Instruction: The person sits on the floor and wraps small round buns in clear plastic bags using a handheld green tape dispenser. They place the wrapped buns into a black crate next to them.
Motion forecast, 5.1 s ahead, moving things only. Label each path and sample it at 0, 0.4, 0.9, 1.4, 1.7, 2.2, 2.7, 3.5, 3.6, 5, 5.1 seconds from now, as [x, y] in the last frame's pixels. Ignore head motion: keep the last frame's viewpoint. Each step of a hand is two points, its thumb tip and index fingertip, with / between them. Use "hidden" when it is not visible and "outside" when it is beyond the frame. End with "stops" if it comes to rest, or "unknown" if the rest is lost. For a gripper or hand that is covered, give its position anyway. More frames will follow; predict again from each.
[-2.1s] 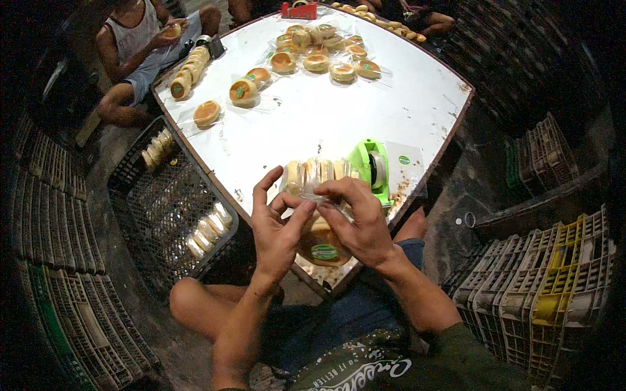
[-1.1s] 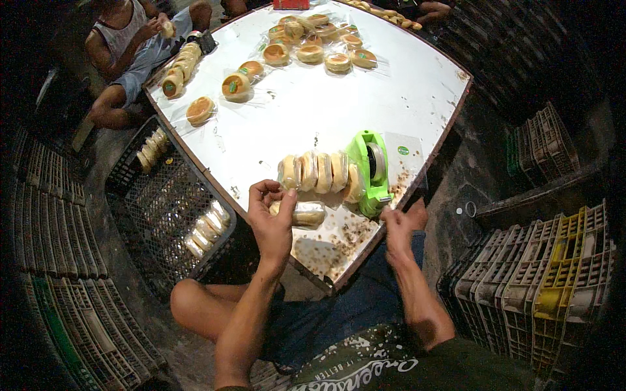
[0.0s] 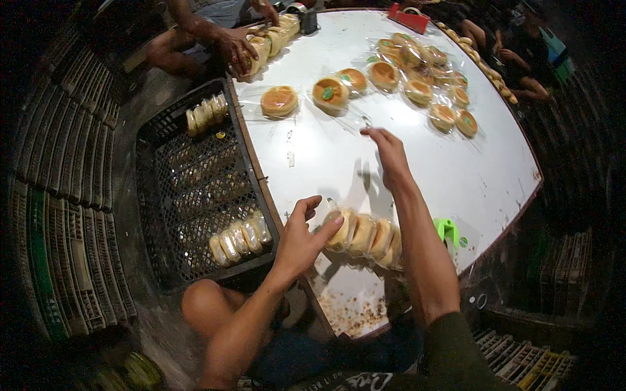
round bun in clear bag: [330, 95] [318, 163] [352, 309] [377, 321] [362, 305] [365, 305] [362, 300] [360, 291] [355, 304] [319, 227] [316, 222]
round bun in clear bag: [442, 117] [442, 117] [442, 117] [442, 117] [442, 117] [442, 117] [442, 117] [442, 117] [442, 117] [335, 252] [337, 268]
left hand: [339, 219]/[316, 200] [310, 210]/[270, 176] [327, 294]/[328, 266] [384, 307]/[371, 287] [372, 286]/[372, 281] [374, 299]/[367, 278] [370, 289]/[360, 283] [370, 288]/[363, 275] [372, 295]/[371, 282] [332, 237]/[327, 222] [323, 243]/[321, 229]
right hand: [370, 131]/[363, 133] [330, 167]/[332, 150] [391, 300]/[389, 286] [430, 303]/[427, 290] [376, 304]/[390, 281] [384, 297]/[392, 292] [432, 287]/[445, 275] [380, 299]/[390, 284] [371, 302]/[364, 286] [365, 254]/[374, 222] [363, 273]/[371, 249]

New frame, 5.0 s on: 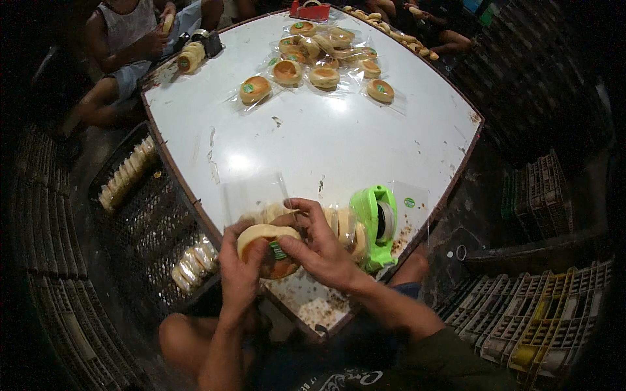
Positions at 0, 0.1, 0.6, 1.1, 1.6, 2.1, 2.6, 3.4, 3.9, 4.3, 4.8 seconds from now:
round bun in clear bag: [269, 250] [276, 276] [308, 336] [316, 335] [305, 334] [313, 320] [305, 296] [300, 300] [299, 301] [228, 240] [228, 240]
round bun in clear bag: hidden hidden hidden hidden hidden hidden [248, 186] [248, 186] [248, 186] [248, 186] [234, 217]
left hand: [250, 236]/[248, 224] [241, 243]/[243, 232] [259, 302]/[267, 297] [299, 303]/[294, 294] [300, 301]/[286, 275] [305, 289]/[293, 274] [291, 266]/[280, 267] [294, 277]/[279, 275] [280, 260]/[267, 247] [248, 249]/[219, 226] [239, 249]/[207, 219]
right hand: [281, 242]/[286, 211] [286, 261]/[291, 237] [359, 295]/[361, 289] [349, 290]/[348, 268] [313, 306]/[313, 293] [326, 289]/[331, 286] [388, 252]/[395, 249] [320, 277]/[323, 261] [304, 276]/[304, 254] [288, 154]/[298, 154] [255, 239]/[285, 184]

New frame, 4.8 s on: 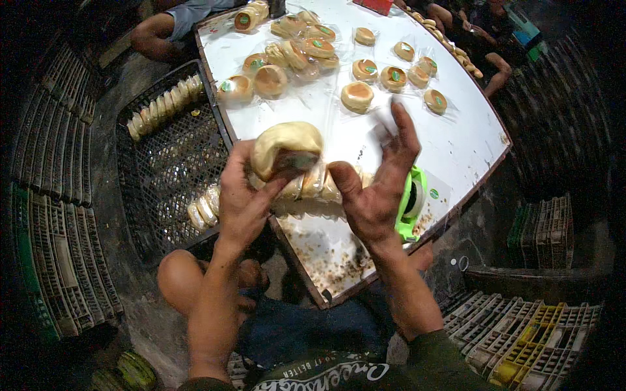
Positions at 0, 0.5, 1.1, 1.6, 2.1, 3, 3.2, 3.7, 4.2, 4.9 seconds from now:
round bun in clear bag: [288, 152] [341, 235] [333, 243] [330, 255] [333, 235] [327, 228] [328, 244] hidden hidden hidden
stack of wrapped buns: hidden hidden hidden hidden hidden hidden hidden [292, 178] [287, 177] [173, 237]
left hand: [291, 178]/[265, 143] [299, 219]/[309, 216] [324, 213]/[323, 208] [326, 223]/[292, 187] [325, 220]/[313, 217] [321, 212]/[311, 206] [320, 207]/[305, 190] [284, 186]/[255, 138] [278, 193]/[286, 148] [173, 256]/[167, 223]
right hand: [328, 158]/[367, 119] [399, 218]/[395, 213] [339, 245]/[365, 206] [336, 236]/[339, 220] [378, 228]/[397, 210] [335, 226]/[343, 213] [338, 229]/[333, 217] [341, 191]/[357, 158] [309, 177]/[300, 143] [187, 234]/[174, 218]

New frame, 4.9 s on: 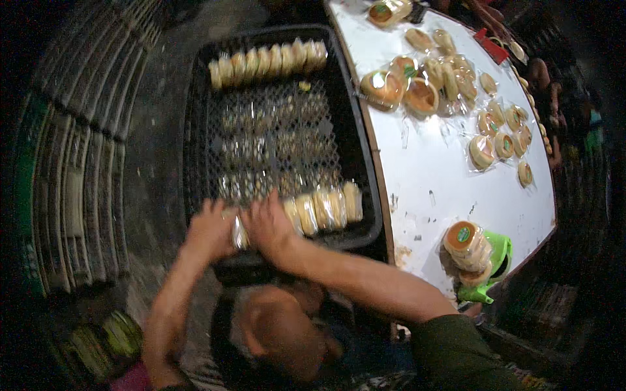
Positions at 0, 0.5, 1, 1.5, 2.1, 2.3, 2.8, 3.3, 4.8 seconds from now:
round bun in clear bag: [481, 152] [482, 151] [501, 158] [500, 295] [494, 300] [490, 323] [492, 314] [481, 309] [458, 290]
left hand: [232, 248]/[235, 206] [275, 210]/[262, 167] [445, 239]/[439, 182] [530, 274]/[520, 265] [527, 273]/[512, 271] [509, 279]/[497, 278] [515, 307]/[518, 279] [508, 297]/[514, 282] [472, 265]/[462, 261]
right hand: [259, 227]/[246, 202] [477, 144]/[490, 163] [516, 183]/[508, 169] [523, 287]/[520, 277] [536, 290]/[531, 284] [541, 311]/[537, 306] [536, 301]/[531, 296] [493, 300]/[505, 288] [488, 278]/[483, 281]

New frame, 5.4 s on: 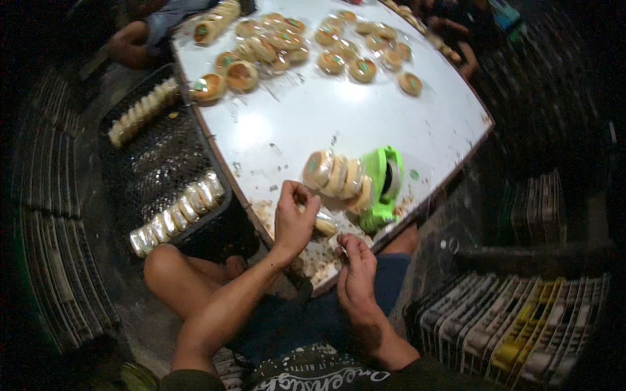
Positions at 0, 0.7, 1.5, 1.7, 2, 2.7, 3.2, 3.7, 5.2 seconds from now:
round bun in clear bag: [321, 225] [343, 260] [351, 303] [320, 272] [264, 204] [274, 211] [275, 215] [273, 213] [302, 224]
left hand: [317, 199]/[305, 196] [353, 233]/[344, 224] [368, 283]/[363, 269] [338, 247]/[333, 232] [283, 177]/[273, 169] [286, 180]/[275, 175] [289, 185]/[279, 179] [287, 183]/[278, 176] [298, 180]/[283, 168]
right hand: [353, 241]/[347, 241] [394, 186]/[395, 183] [391, 234]/[405, 219] [372, 216]/[385, 202] [377, 229]/[386, 224] [378, 251]/[382, 247] [389, 222]/[380, 224] [389, 228]/[385, 236] [309, 209]/[312, 197]

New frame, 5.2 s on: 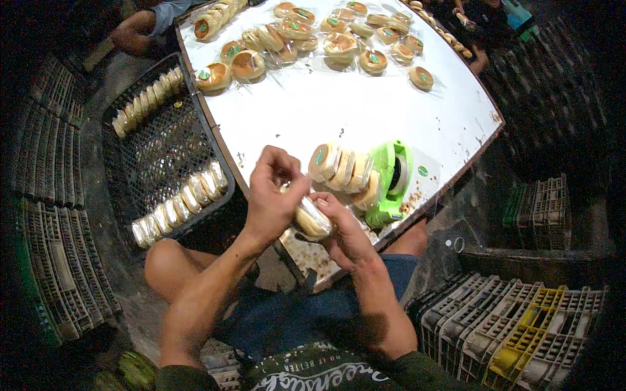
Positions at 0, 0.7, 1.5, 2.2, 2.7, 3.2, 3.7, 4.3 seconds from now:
round bun in clear bag: [309, 217] [307, 184] [305, 156] stops
round bun in clear bag: [247, 65] [247, 59] [325, 227] [312, 246] [295, 223] [311, 247] [307, 225] [309, 211]
left hand: [307, 171]/[292, 158] [245, 137]/[229, 127] [315, 191]/[304, 187] [310, 209]/[273, 169] [307, 191]/[300, 176] [325, 211]/[303, 168] [302, 191]/[279, 188] [301, 180]/[282, 178]
right hand: [318, 201]/[320, 189] [252, 71]/[256, 69] [360, 216]/[360, 211] [374, 193]/[367, 186] [318, 205]/[320, 181] [332, 218]/[340, 209] [371, 201]/[376, 186] [390, 221]/[388, 225]

